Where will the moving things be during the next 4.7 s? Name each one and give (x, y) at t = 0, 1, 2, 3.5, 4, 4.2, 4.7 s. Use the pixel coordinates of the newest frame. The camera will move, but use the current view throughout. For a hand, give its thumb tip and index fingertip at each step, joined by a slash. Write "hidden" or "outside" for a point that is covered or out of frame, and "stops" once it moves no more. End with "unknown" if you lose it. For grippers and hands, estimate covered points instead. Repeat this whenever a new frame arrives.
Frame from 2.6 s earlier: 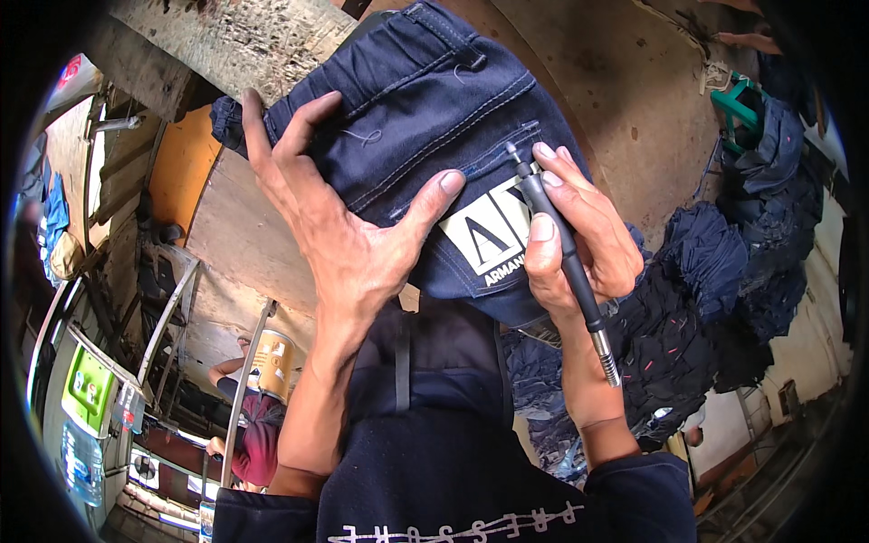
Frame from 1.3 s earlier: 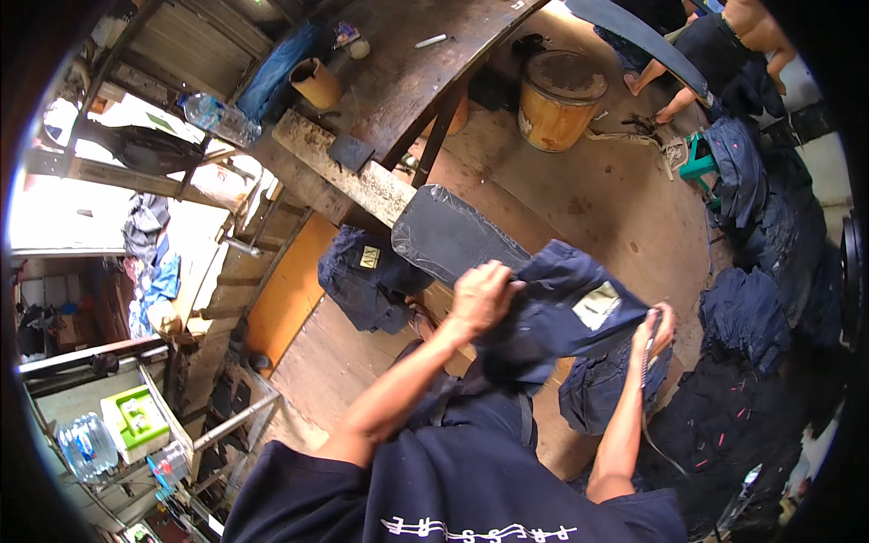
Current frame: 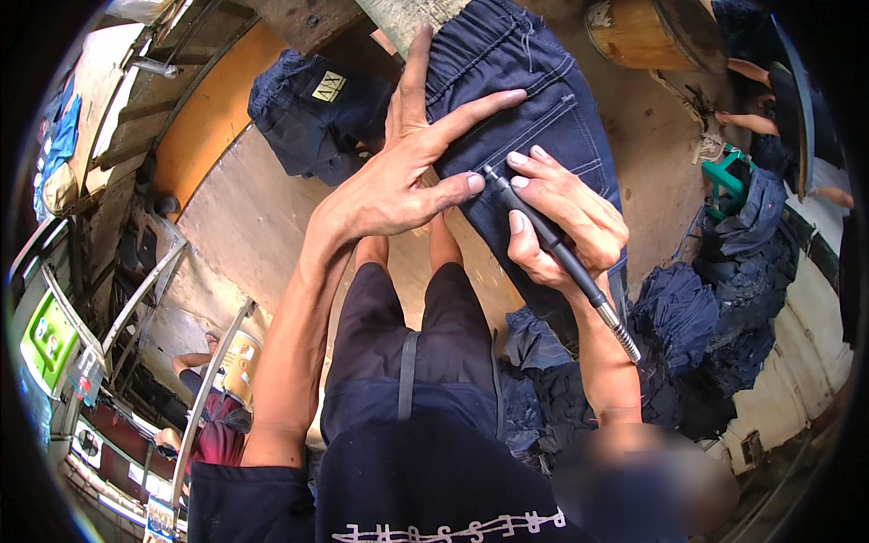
black rotary tool handpiece with flexible shaft: (554, 247) (583, 226) (598, 204) (612, 285) (563, 411) (528, 411) (491, 417)
dark denim shorts with logo patch: (523, 156) (510, 156) (514, 155) (536, 176) (525, 343) (453, 303) (321, 155)
left hand: (485, 188)/(513, 105) (501, 180)/(509, 97) (495, 181)/(503, 94) (585, 114)/(562, 93) (526, 348)/(526, 333) (444, 339)/(451, 330) (258, 199)/(247, 168)
right hand: (520, 207)/(520, 183) (553, 185)/(555, 154) (572, 168)/(574, 139) (626, 268)/(631, 260) (585, 391)/(585, 380) (543, 387)/(542, 375) (506, 396)/(505, 383)

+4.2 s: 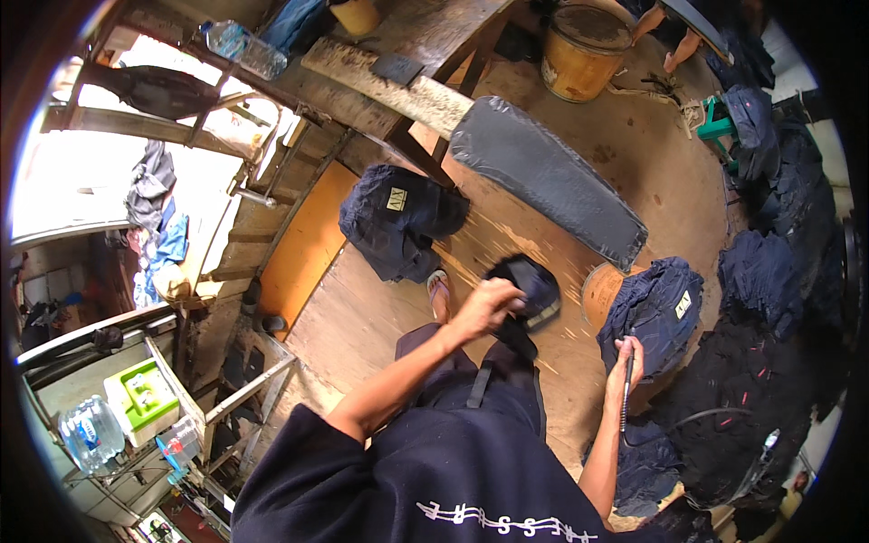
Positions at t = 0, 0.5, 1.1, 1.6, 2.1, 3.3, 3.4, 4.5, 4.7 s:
black rotary tool handpiece with flexible shaft: (629, 375) (595, 392) (644, 320) (680, 337) (699, 328) (665, 327) (656, 330) (498, 180) (552, 181)
dark denim shorts with logo patch: (524, 295) (392, 175) stops
dark denim shorts with logo patch: (656, 312) (656, 312) (662, 310) (684, 301) (680, 255) (661, 263) (659, 259) (555, 172) (498, 149)
left hand: (518, 305)/(521, 295) (363, 275)/(351, 256) (534, 319)/(540, 300) (646, 314)/(644, 292) (658, 247)/(681, 217) (664, 235)/(684, 236) (655, 237)/(674, 241) (507, 126)/(524, 123) (425, 125)/(451, 101)
right hand: (628, 340)/(627, 337) (598, 360)/(596, 355) (648, 296)/(662, 307) (676, 316)/(691, 321) (694, 270)/(732, 294) (663, 297)/(680, 291) (654, 305)/(671, 298) (483, 171)/(506, 158) (521, 159)/(546, 150)

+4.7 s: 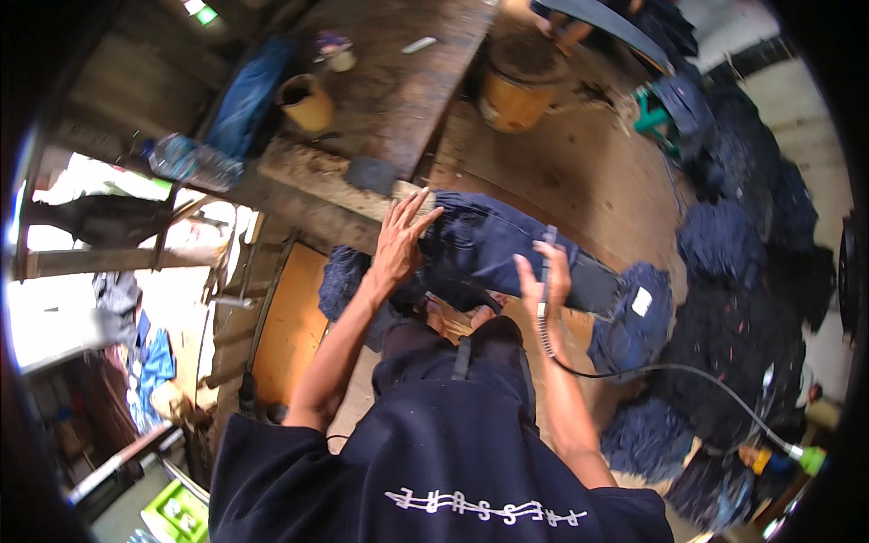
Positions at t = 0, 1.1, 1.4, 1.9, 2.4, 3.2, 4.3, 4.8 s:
black rotary tool handpiece with flexible shaft: (546, 274) (505, 244) (507, 252) (545, 229) (513, 272) (508, 274) (515, 263) (515, 263)
dark square pad: (371, 175) (380, 185) (447, 223) (468, 233) stops
left hand: (413, 232)/(435, 206) (386, 189)/(360, 182) (441, 223)/(419, 210) (463, 234)/(462, 226) (477, 260)/(472, 222) (476, 262)/(471, 220) (485, 258)/(470, 221) (485, 258)/(469, 221)
right hand: (514, 258)/(535, 246) (498, 239)/(483, 227) (492, 239)/(488, 234) (507, 221)/(516, 206) (501, 265)/(494, 251) (499, 268)/(489, 253) (506, 257)/(496, 241) (506, 256)/(497, 242)

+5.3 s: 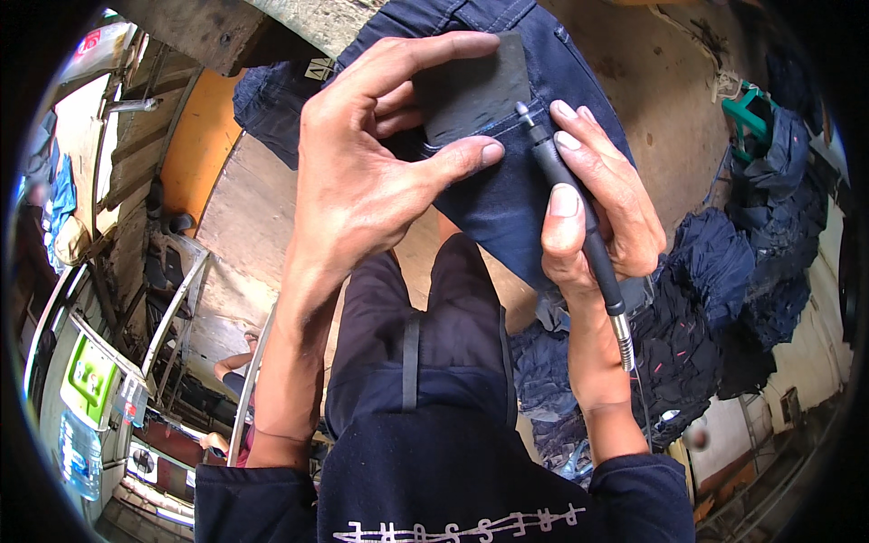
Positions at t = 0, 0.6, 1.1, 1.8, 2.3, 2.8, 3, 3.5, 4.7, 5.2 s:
black rotary tool handpiece with flexible shaft: (576, 220) (569, 222) (574, 221) (546, 231) (575, 227) (610, 271) (621, 299) (644, 270) (580, 305) (590, 297)
dark denim shorts with logo patch: (523, 149) (523, 149) (523, 149) (523, 149) (523, 149) (513, 141) (515, 137) (522, 149) (498, 138) (499, 141)
right hand: (560, 183)/(563, 138) (558, 183)/(562, 137) (558, 186)/(560, 138) (534, 197)/(529, 155) (572, 194)/(579, 142) (590, 224)/(623, 216) (599, 244)/(647, 242) (611, 221)/(652, 211) (549, 271)/(554, 257) (562, 258)/(570, 241)

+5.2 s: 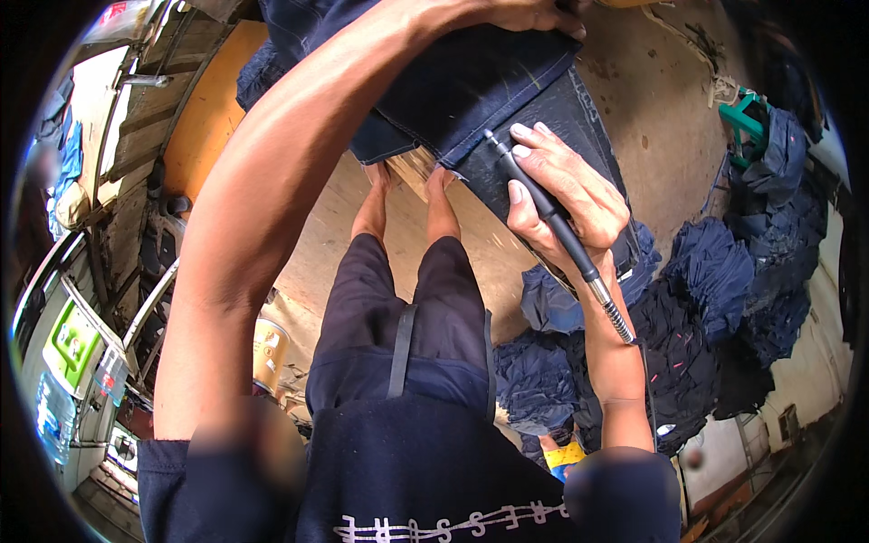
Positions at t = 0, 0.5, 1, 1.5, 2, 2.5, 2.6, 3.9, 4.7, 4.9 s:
black rotary tool handpiece with flexible shaft: (553, 220) (568, 208) (546, 227) (578, 205) (545, 240) (542, 241) (544, 240) (577, 216) (542, 237) (529, 240)
dark denim shorts with logo patch: (451, 74) (453, 77) (449, 75) (395, 42) (405, 67) (413, 73) (413, 74) (413, 72) (428, 92) (426, 92)
right hand: (516, 177)/(520, 152) (533, 160)/(544, 134) (510, 191)/(507, 166) (556, 161)/(569, 134) (522, 193)/(527, 166) (511, 197)/(516, 170) (515, 195)/(520, 168) (556, 167)/(569, 144) (515, 202)/(515, 173) (500, 209)/(500, 184)

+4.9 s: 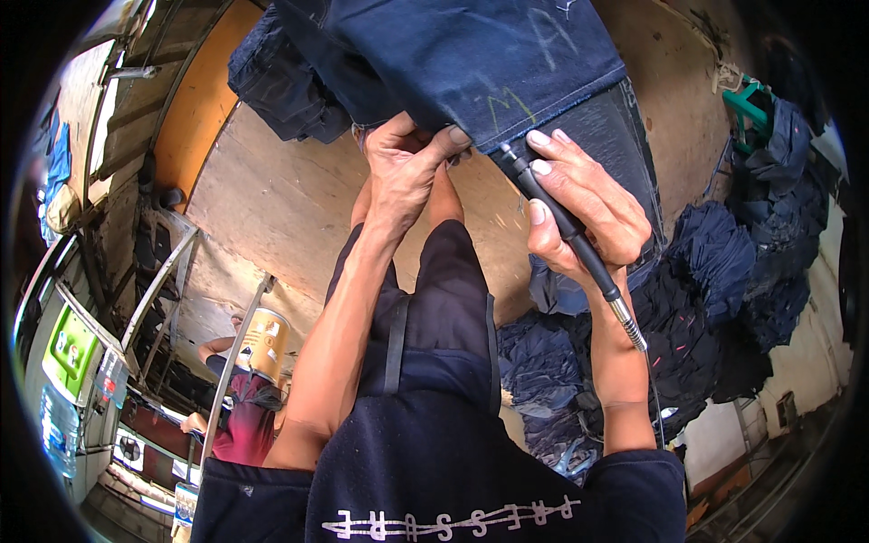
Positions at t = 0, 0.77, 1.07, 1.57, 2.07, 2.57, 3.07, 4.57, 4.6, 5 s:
black rotary tool handpiece with flexible shaft: (568, 228) (675, 234) (632, 140) (633, 121) (694, 279) (547, 156) (431, 70) (594, 130) (585, 118) (473, 50)
dark denim shorts with logo patch: (459, 61) outside outside outside (659, 252) (586, 50) (550, 42) (516, 73) (522, 74) (578, 76)
dark square pad: hidden hidden hidden hidden hidden hidden hidden outside outside (355, 4)
left hand: (465, 129)/(459, 124) (413, 196)/(415, 176) outside outside (619, 178)/(602, 166) outside unknown
right hand: (535, 193)/(538, 166) (691, 173)/(673, 142) (579, 65)/(641, 61) (603, 72)/(624, 61) (711, 251)/(718, 247) (517, 129)/(566, 109) (377, 37)/(448, 2) (546, 43)/(575, 19) (546, 54)/(569, 23) (451, 51)/outside

